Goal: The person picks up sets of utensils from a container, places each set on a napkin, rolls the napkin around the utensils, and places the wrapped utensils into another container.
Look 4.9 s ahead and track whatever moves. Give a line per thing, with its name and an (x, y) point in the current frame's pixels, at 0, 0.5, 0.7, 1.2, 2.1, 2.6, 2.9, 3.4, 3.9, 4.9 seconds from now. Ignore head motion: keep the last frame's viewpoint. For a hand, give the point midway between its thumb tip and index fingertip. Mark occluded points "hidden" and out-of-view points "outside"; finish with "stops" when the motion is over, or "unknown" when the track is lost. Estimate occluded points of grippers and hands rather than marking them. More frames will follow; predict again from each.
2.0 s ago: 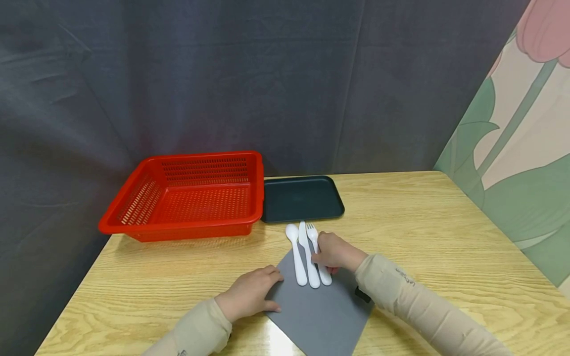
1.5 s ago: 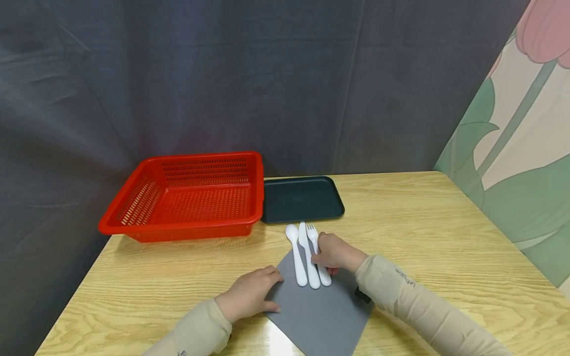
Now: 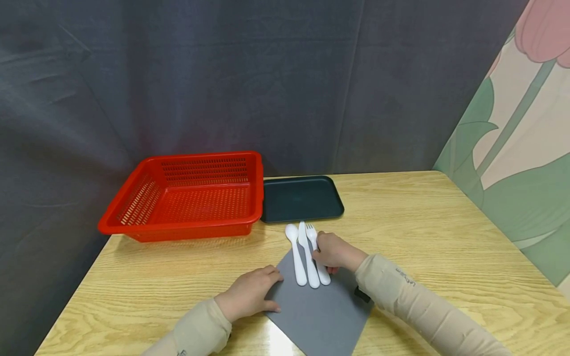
right hand: (323, 250) (323, 250) (322, 251) (325, 251) (337, 265) (349, 285) (356, 299) (367, 309) (366, 310) (370, 304)

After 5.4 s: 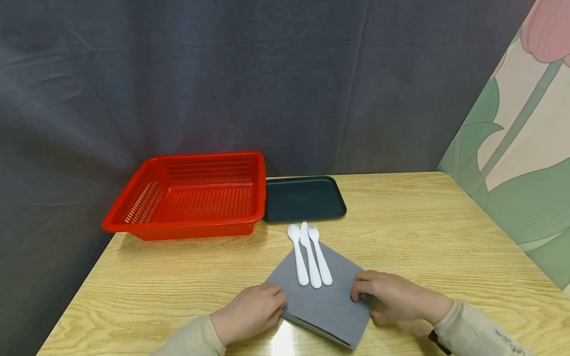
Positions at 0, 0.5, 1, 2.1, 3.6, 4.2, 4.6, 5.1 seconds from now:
gray cloth napkin: (324, 298) (323, 295) (322, 291) (319, 282) (313, 269) stops
left hand: (287, 311) (286, 306) (284, 302) (281, 302) (267, 293) stops
right hand: (371, 308) (369, 315) (370, 306) (365, 290) (358, 272) (357, 268) (372, 273) (380, 279)

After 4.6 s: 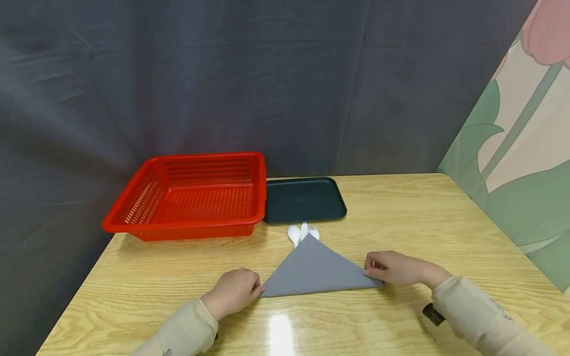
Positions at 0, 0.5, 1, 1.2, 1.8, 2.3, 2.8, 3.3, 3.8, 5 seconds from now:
left hand: (266, 293) (265, 295) (265, 298) (265, 299) (264, 296) (283, 283) (315, 303) (314, 306) (313, 306) (309, 296)
right hand: (372, 275) (380, 281) (379, 280) (379, 280) (381, 280) (379, 279) (342, 283) (336, 284) (336, 278) (334, 269)

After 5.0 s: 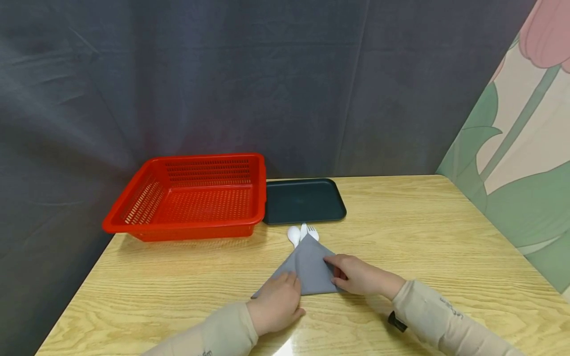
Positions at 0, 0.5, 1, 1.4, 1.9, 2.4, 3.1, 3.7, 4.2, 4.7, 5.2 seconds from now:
left hand: (308, 297) (308, 295) (309, 285) (312, 279) (310, 283) (310, 283) (307, 280) (291, 270) (291, 267) (291, 266) (299, 265)
right hand: (333, 270) (332, 270) (332, 265) (328, 262) (324, 260) (327, 261) (335, 267) (343, 267) (344, 263) (345, 260) (339, 261)

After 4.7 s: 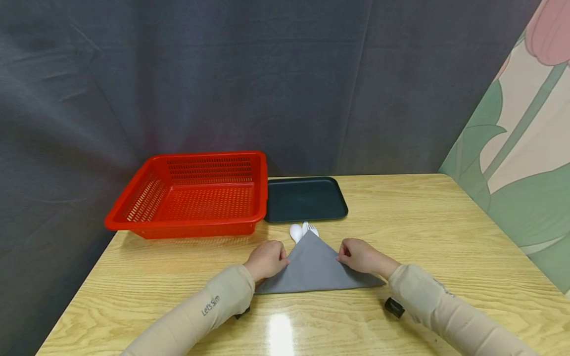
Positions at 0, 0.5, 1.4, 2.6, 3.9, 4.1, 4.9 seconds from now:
left hand: (293, 264) (300, 263) (300, 273) (306, 271) (312, 280) (314, 277) (319, 279)
right hand: (346, 259) (341, 259) (336, 271) (332, 263) (333, 271) stops

